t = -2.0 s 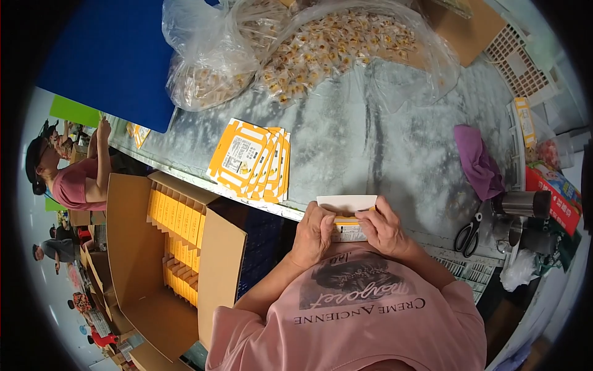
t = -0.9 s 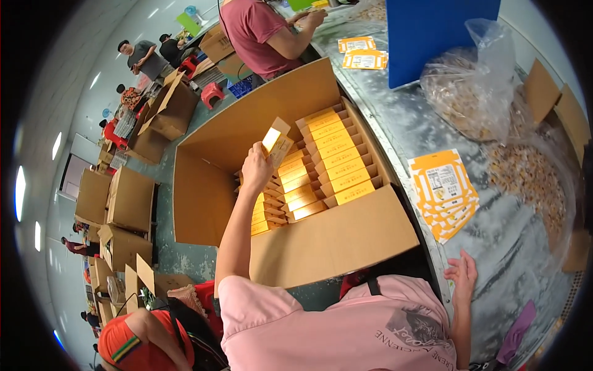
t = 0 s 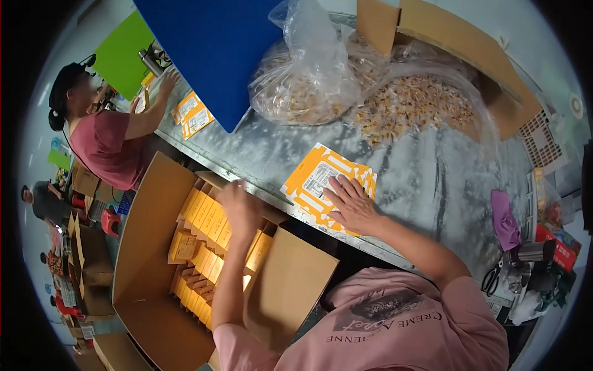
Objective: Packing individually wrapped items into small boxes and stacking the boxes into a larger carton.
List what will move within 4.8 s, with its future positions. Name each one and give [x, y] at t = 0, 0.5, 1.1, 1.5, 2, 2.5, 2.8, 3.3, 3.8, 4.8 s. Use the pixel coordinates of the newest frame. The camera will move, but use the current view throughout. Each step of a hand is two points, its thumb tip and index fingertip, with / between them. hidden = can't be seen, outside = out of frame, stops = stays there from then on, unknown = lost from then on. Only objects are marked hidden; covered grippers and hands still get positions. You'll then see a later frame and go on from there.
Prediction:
small yellow box: [317, 179] [323, 179] [396, 238] [410, 268] [411, 268] [388, 241] [408, 246] [413, 256] [370, 223] [364, 190]
left hand: [251, 195]/[243, 179] [300, 159]/[295, 163] [376, 220]/[373, 210] [403, 242]/[405, 236] [420, 269]/[407, 239] [375, 241]/[365, 240] [398, 242]/[383, 219] [393, 234]/[390, 236] [340, 226]/[335, 215] [352, 217]/[375, 169]
right hand: [331, 214]/[328, 190] [342, 207]/[341, 186] [426, 233]/[417, 235] [429, 244]/[418, 242] [420, 258]/[415, 251] [424, 216]/[417, 205] [423, 238]/[426, 217] [428, 239]/[430, 231] [402, 176]/[406, 150] [434, 230]/[440, 202]

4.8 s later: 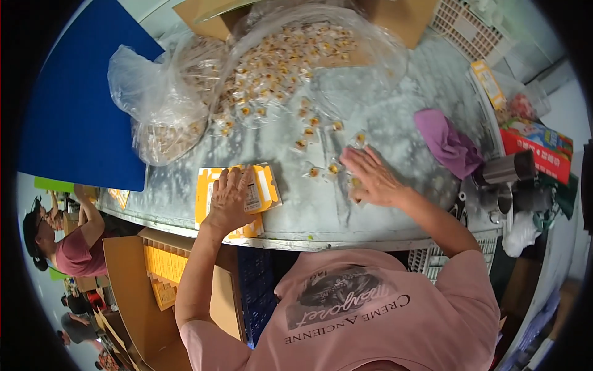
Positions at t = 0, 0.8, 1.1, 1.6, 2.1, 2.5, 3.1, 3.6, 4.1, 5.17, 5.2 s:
small yellow box: [246, 190] [289, 239] [289, 240] [294, 238] [291, 239] [290, 238] [291, 238] [305, 204] [314, 203] [306, 203] [306, 203]
bunch of wrapped candies: [341, 167] [354, 186] [358, 186] [368, 187] [357, 185] [353, 190] [362, 194] [350, 200] [350, 199] hidden hidden
left hand: [253, 217]/[248, 165] [303, 257]/[278, 220] [303, 257]/[279, 222] [299, 256]/[280, 220] [302, 255]/[277, 221] [304, 255]/[278, 220] [304, 254]/[279, 219] [316, 228]/[301, 181] [318, 229]/[313, 179] [317, 225]/[302, 180] [317, 224]/[301, 179]
right hand: [348, 193]/[343, 159] [353, 213]/[353, 184] [371, 209]/[368, 193] [434, 124]/[418, 124] [341, 172]/[341, 140] [334, 193]/[329, 177] [336, 152]/[331, 136] [348, 217]/[336, 184] [354, 221]/[350, 182] [335, 191]/[328, 181] [334, 194]/[327, 184]

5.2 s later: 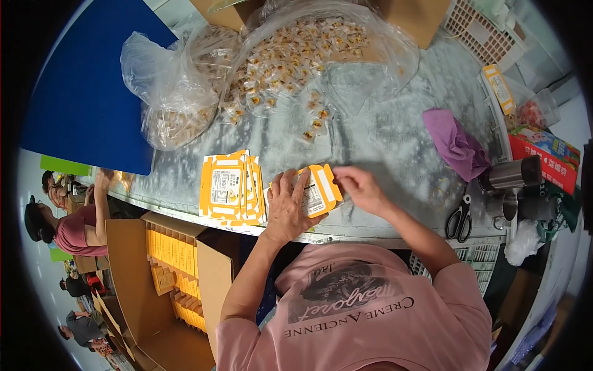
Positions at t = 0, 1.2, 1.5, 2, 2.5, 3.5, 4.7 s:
small yellow box: [309, 193] [330, 230] [333, 222] [271, 223] [163, 294] [168, 282] [168, 282]
small yellow box: [223, 185] [223, 185] [223, 185] [223, 185] [223, 185] [224, 186] [315, 246]
left hand: [320, 216]/[306, 170] [308, 221]/[309, 222] [326, 228]/[312, 209] [254, 251]/[239, 227] [170, 299]/[160, 295] [210, 182]/[204, 181] [311, 236]/[294, 216]
right hand: [339, 187]/[332, 176] [350, 216]/[348, 210] [352, 221]/[353, 193] [309, 198]/[294, 192] [306, 202]/[302, 194] [253, 230]/[241, 202] [331, 229]/[322, 225]

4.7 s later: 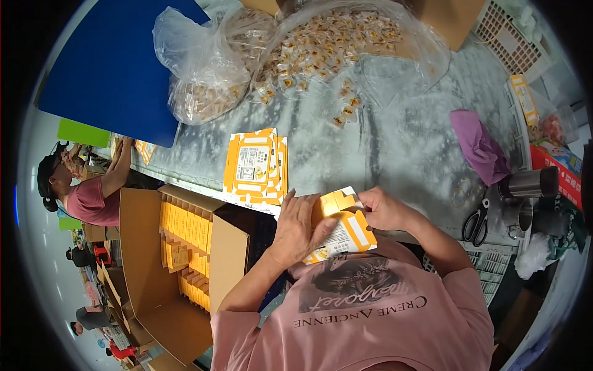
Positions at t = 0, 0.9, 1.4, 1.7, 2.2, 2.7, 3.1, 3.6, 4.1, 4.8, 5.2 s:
small yellow box: [335, 230] [336, 213] [333, 217] [327, 207] [293, 179] [302, 179] [302, 178] [305, 179] [304, 178] [315, 200] [317, 208]
bunch of wrapped candies: [347, 105] [347, 105] [347, 105] [347, 105] [367, 135] [385, 158] stops
bunch of wrapped candies: hidden hidden hidden hidden hidden [340, 67] [333, 72] [344, 90] [332, 97] [357, 140] [357, 140]
left hand: [333, 220]/[318, 198] [316, 206]/[311, 193] [310, 201]/[307, 194] [306, 200]/[310, 198] [283, 210]/[265, 187] [316, 215]/[308, 162] [319, 209]/[309, 159] [320, 209]/[310, 160] [322, 206]/[309, 159] [317, 228]/[310, 178] [321, 235]/[308, 188]
right hand: [352, 216]/[344, 211] [362, 195]/[354, 183] [348, 205]/[344, 192] [344, 188]/[345, 165] [349, 143]/[348, 123] [329, 84]/[334, 68] [319, 85]/[324, 75] [336, 103]/[339, 91] [331, 107]/[323, 97] [416, 139]/[411, 129] [378, 174]/[391, 139]

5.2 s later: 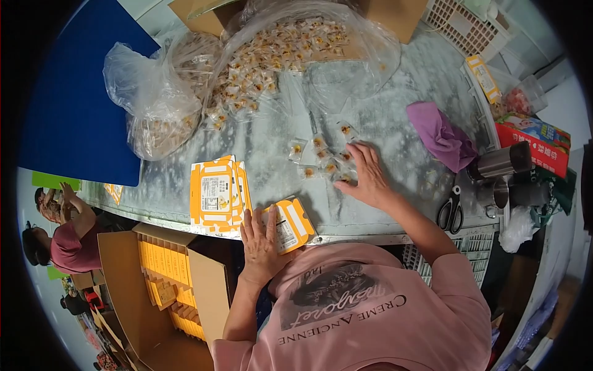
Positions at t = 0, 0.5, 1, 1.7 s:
small yellow box: [284, 227] [287, 224] [287, 223] [284, 184]
bunch of wrapped candies: [350, 164] [351, 164] [352, 175] [335, 177]
bunch of wrapped candies: [314, 153] [314, 153] [309, 149] [323, 172]
left hand: [295, 251]/[273, 208] [299, 246]/[274, 207] [296, 248]/[274, 205] [284, 211]/[280, 162]
right hand: [341, 182]/[349, 146] [333, 174]/[344, 148] [323, 155]/[325, 117] [335, 203]/[331, 153]

